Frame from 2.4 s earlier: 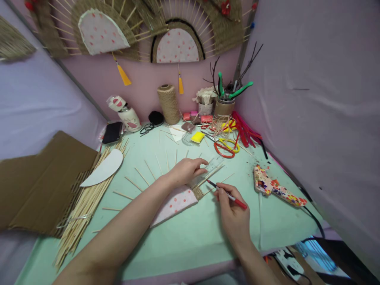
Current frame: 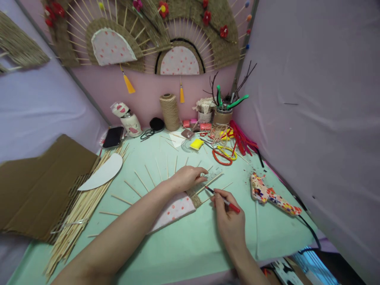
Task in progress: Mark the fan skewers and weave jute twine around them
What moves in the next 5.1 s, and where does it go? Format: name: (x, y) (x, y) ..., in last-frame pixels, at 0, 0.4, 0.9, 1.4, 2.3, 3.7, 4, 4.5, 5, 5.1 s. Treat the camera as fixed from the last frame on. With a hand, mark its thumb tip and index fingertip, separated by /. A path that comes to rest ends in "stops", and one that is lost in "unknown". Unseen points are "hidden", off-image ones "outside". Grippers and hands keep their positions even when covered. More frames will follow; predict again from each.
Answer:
red marker pen: (223, 199) (223, 200) (223, 200) (223, 200) (224, 200) (224, 201) (223, 200) (228, 208) (202, 224) (201, 221)
right hand: (217, 194)/(214, 192) (218, 194)/(214, 193) (218, 194)/(214, 193) (218, 195)/(214, 193) (218, 194)/(215, 193) (218, 194)/(215, 193) (218, 194)/(215, 193) (222, 205)/(218, 198) (194, 230)/(189, 218) (193, 228)/(190, 216)

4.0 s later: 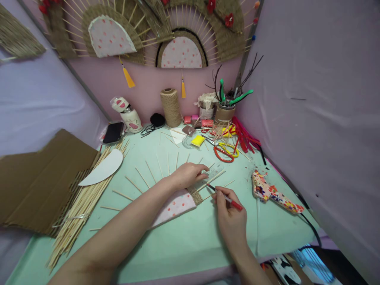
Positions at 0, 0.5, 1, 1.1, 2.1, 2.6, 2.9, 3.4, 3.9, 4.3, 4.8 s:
red marker pen: (224, 197) (229, 205) (202, 220) (202, 217) (207, 219) (226, 208) (225, 203) (225, 198) stops
right hand: (220, 191)/(216, 190) (223, 202)/(219, 195) (194, 227)/(190, 215) (194, 224)/(190, 213) (198, 221)/(194, 210) (221, 204)/(215, 194) (222, 198)/(219, 196) (222, 193)/(219, 192) stops

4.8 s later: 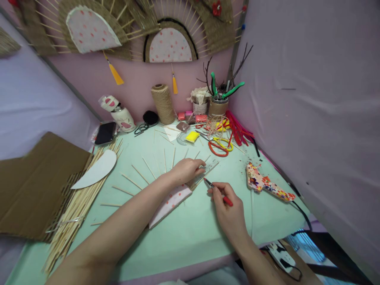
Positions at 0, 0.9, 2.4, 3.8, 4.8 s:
red marker pen: (218, 192) (218, 192) (218, 193) (218, 194) (205, 229)
clear plastic ruler: (204, 171) (203, 171) (204, 172) (203, 172) (175, 223)
left hand: (204, 170)/(205, 166) (204, 170)/(205, 167) (204, 170)/(205, 167) (204, 171)/(205, 167) (172, 220)/(169, 216)
right hand: (214, 187)/(212, 188) (215, 188)/(212, 189) (214, 188)/(212, 189) (215, 189)/(213, 190) (186, 241)/(185, 229)

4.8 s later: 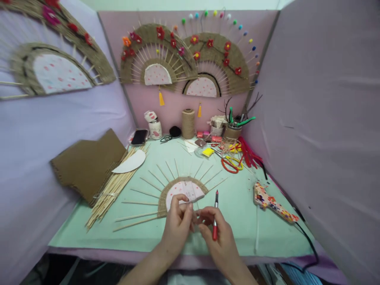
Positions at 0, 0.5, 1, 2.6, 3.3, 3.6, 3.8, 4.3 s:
red marker pen: (216, 215) (206, 218) (203, 216) (204, 215) (190, 208) (152, 163) (148, 146) (162, 150)
clear plastic ruler: (193, 207) (126, 157) (120, 153) hidden hidden hidden hidden hidden
left hand: (192, 203)/(188, 202) (125, 162)/(126, 160) (119, 157)/(121, 152) (204, 142)/(205, 139) (192, 205)/(197, 204) (155, 158)/(156, 163) (149, 148)/(151, 150) (166, 153)/(165, 149)
right hand: (200, 221)/(200, 214) (192, 224)/(192, 218) (190, 223)/(189, 221) (196, 223)/(192, 221) (182, 216)/(175, 219) (171, 204)/(159, 194) (181, 195)/(173, 184) (193, 184)/(191, 180)

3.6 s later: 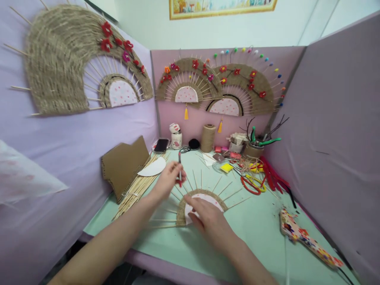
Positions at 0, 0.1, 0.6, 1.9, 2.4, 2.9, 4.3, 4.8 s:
red marker pen: (180, 169) (174, 154) (184, 159) hidden hidden hidden hidden hidden
loose length of jute twine: (249, 165) (249, 165) (249, 165) (249, 165) (253, 163) (246, 166) (254, 146) (270, 93)
left hand: (183, 165)/(183, 170) (175, 156)/(176, 158) (188, 162)/(187, 159) (205, 203)/(212, 202) (205, 214)/(212, 210) (194, 229)/(199, 215) (193, 220)/(200, 199) (195, 221)/(199, 198)
right hand: (195, 212)/(185, 199) (204, 205)/(197, 192) (215, 197)/(213, 193) unknown

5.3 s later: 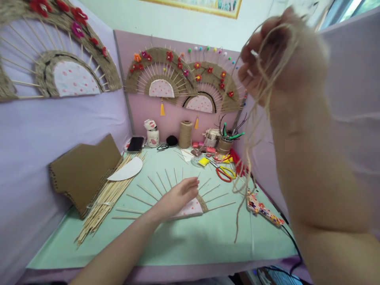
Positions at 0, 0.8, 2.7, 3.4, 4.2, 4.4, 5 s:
loose length of jute twine: (256, 111) (190, 167) (248, 175) (222, 152) (214, 159) (222, 161) (210, 174)
yellow clay packet: (204, 162) (204, 162) (205, 150) (203, 140) stops
left hand: (198, 188)/(200, 179) (182, 171)/(183, 173) (206, 149)/(203, 145) (200, 143)/(201, 142) (188, 114)/(188, 111) (193, 135)/(193, 129) (199, 248)/(196, 238)
right hand: (291, 14)/(266, 31) (190, 158)/(187, 149) (329, 160)/(316, 160) (300, 164)/(292, 166) (301, 166)/(293, 165) (266, 172)/(260, 173) (194, 190)/(188, 188)

